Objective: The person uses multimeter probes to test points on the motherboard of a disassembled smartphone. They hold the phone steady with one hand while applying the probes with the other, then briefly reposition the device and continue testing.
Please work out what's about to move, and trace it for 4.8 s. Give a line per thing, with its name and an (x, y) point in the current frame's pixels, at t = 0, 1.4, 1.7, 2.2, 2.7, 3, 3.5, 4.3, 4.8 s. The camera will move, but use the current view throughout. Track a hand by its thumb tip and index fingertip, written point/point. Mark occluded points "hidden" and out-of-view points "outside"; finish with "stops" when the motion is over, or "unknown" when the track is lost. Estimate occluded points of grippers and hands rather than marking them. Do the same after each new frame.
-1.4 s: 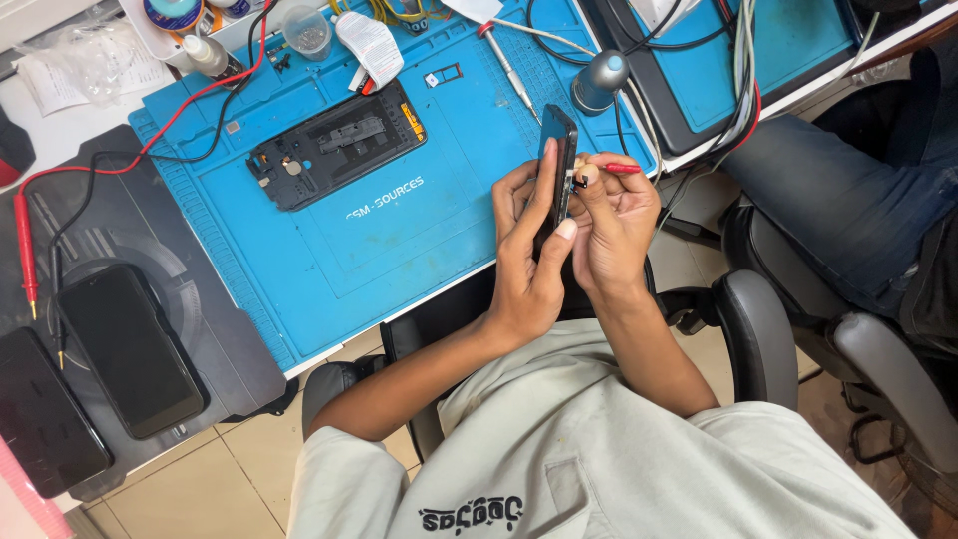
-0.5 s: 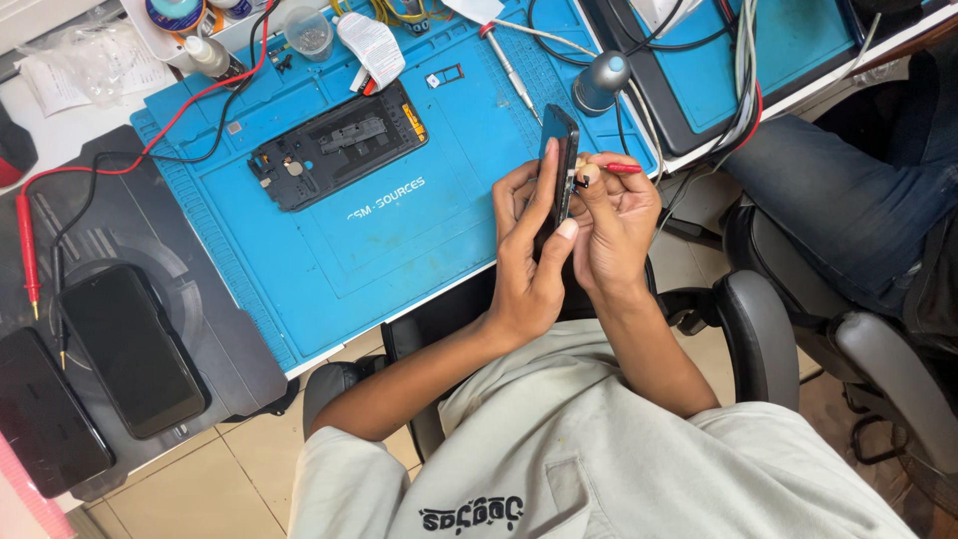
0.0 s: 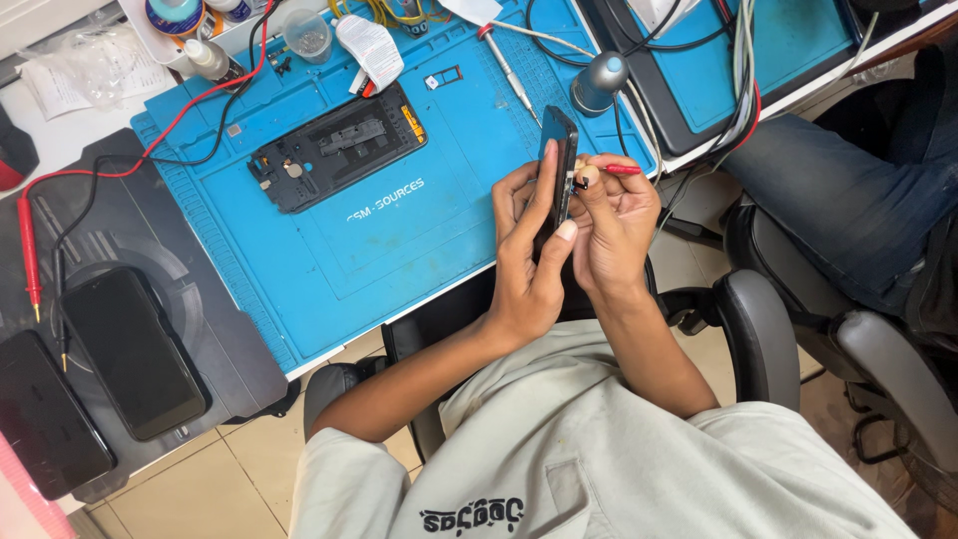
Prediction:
short red needle probe: (618, 169) (620, 172) (620, 172) (618, 173) (619, 173) (616, 175) (619, 173) (622, 187) (613, 193)
left hand: (567, 228)/(548, 150) (569, 230)/(551, 152) (577, 231)/(549, 152) (577, 230)/(545, 152) (577, 230)/(545, 152) (576, 230)/(544, 153) (564, 227)/(545, 149) (532, 206)/(549, 148) (524, 206)/(552, 154)

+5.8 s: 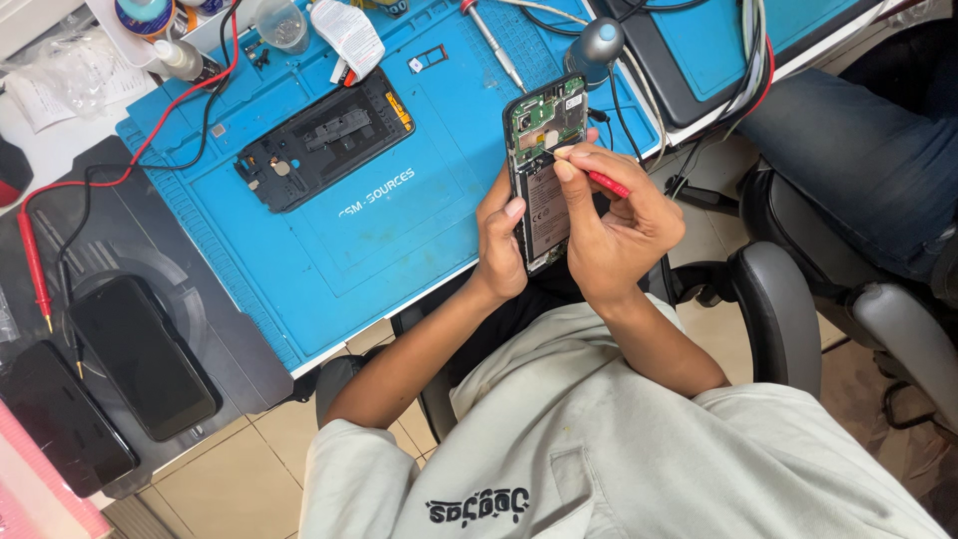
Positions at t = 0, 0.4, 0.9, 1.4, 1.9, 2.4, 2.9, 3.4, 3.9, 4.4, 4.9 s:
disassembled smartphone with exposed motherboard: (545, 174) (543, 172) (543, 174) (554, 181) (551, 181) (472, 148) (493, 143) (499, 148) (500, 148) (486, 161) (442, 191)
short red needle probe: (602, 181) (621, 178) (719, 130) (673, 134) (684, 116) (620, 117) (560, 117) (538, 110) stops
red alligator clip lead: hidden hidden hidden (652, 150) (667, 144) (550, 121) (567, 127) hidden hidden hidden (555, 114)
black alligator clip lead: (597, 114) (597, 114) (597, 114) (623, 133) (635, 139) (589, 133) (549, 128) hidden hidden hidden hidden
left hand: (514, 200)/(546, 136) (509, 194)/(545, 126) (496, 172)/(558, 122) (507, 178)/(571, 129) (521, 168)/(560, 126) (490, 145)/(466, 101) (506, 145)/(477, 108) (457, 132)/(469, 84) (452, 125)/(473, 86) (469, 144)/(465, 109) (423, 190)/(413, 167)
right hand: (562, 164)/(577, 151) (583, 164)/(601, 151) (665, 108)/(668, 101) (621, 147)/(615, 136) (633, 153)/(631, 152) (561, 126)/(553, 97) (567, 113)/(556, 89) (553, 111)/(548, 89) (553, 115)/(549, 101) (537, 147)/(530, 110) (459, 216)/(442, 147)

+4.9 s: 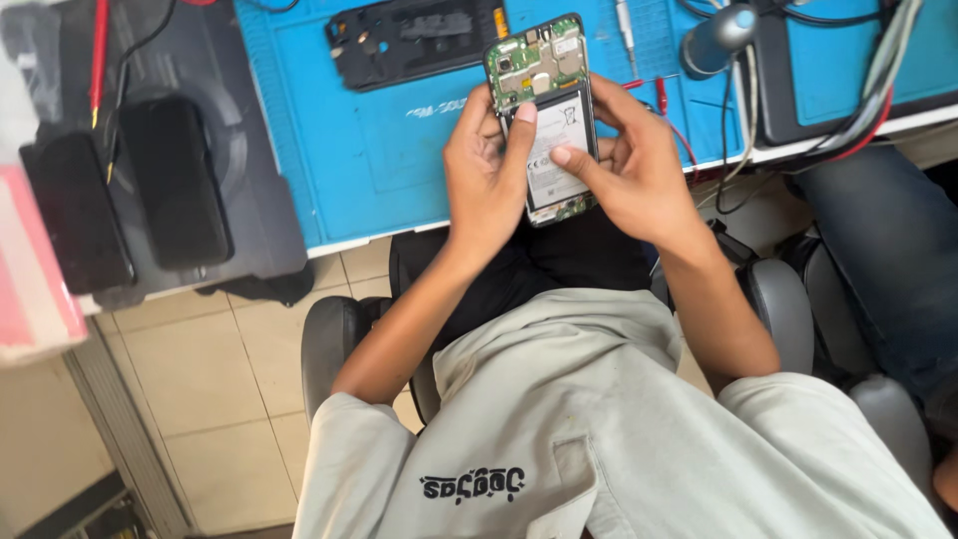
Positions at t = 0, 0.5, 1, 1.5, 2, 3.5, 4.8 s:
disassembled smartphone with exposed motherboard: (548, 121) (527, 147) (517, 160) (511, 162) (460, 182) stops
short black needle probe: (645, 147) (645, 147) (645, 147) (645, 147) (644, 146) (691, 108) (706, 124)
black alligator clip lead: hidden (655, 110) (655, 110) (677, 104) (676, 116) (684, 140) (697, 143)
left hand: (533, 111)/(530, 85) (457, 164)/(434, 117) (503, 180)/(467, 121) (549, 139)/(536, 104) (643, 138)/(649, 125) (687, 111)/(685, 110) (706, 126)/(705, 112)
right hand: (558, 152)/(571, 74) (511, 165)/(530, 91) (513, 173)/(551, 113) (667, 114)/(676, 88) (680, 114)/(691, 108) (700, 133)/(708, 122) (683, 137)/(694, 126)

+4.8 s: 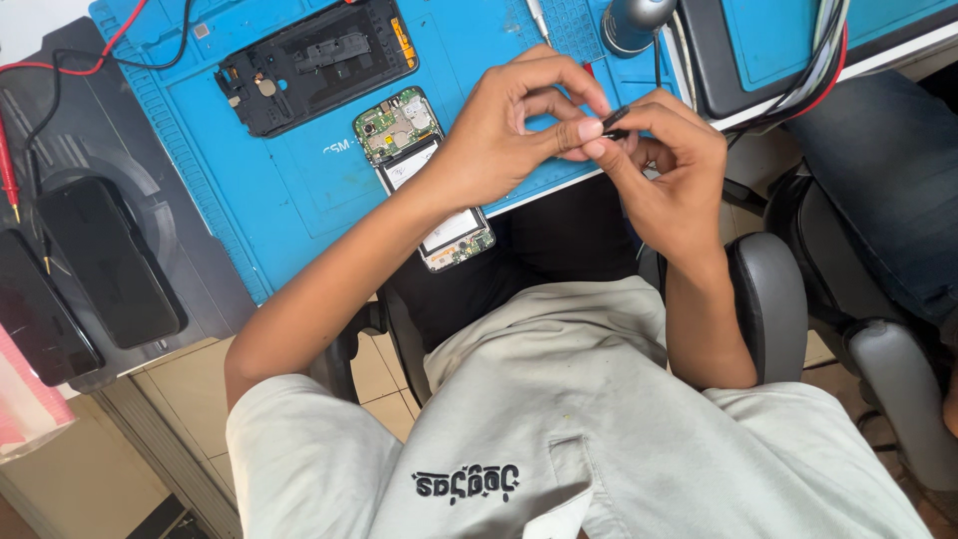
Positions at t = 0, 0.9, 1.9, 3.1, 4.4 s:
short red needle probe: hidden hidden (208, 376) (420, 156) (657, 113)
short black needle probe: (615, 117) (795, 143) (318, 229) (582, 106) (820, 229)
red alligator clip lead: (587, 69) (573, 103) hidden hidden hidden
left hand: (601, 131)/(603, 112) (582, 117)/(561, 91) (219, 361)/(216, 355) (417, 180)/(411, 165) (737, 120)/(728, 111)
right hand: (588, 139)/(599, 126) (743, 164)/(747, 162) (278, 287)/(294, 280) (519, 140)/(526, 130) (859, 269)/(850, 254)

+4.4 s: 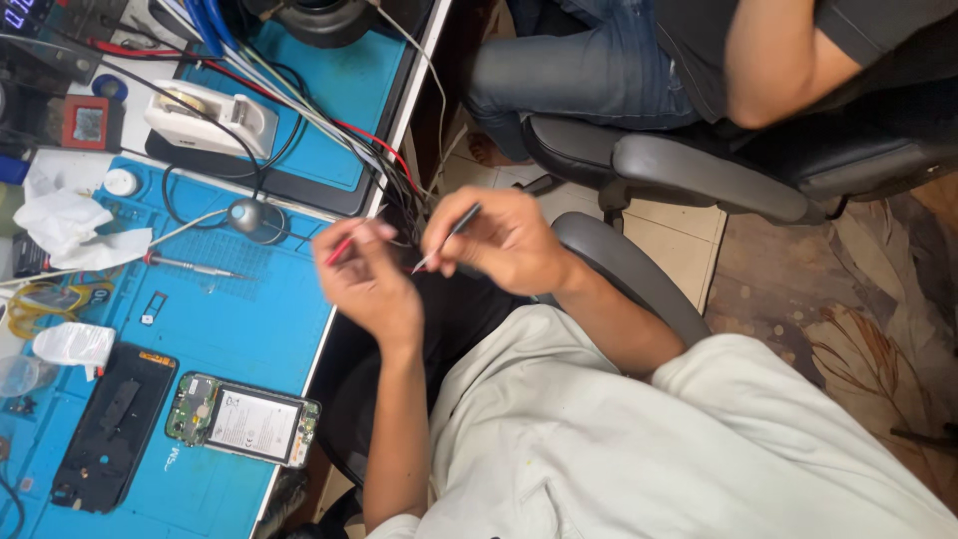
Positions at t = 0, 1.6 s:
short red needle probe: (341, 249) outside
short black needle probe: (461, 223) (225, 535)
left hand: (364, 221)/(361, 220) outside
right hand: (448, 238)/(442, 235) outside

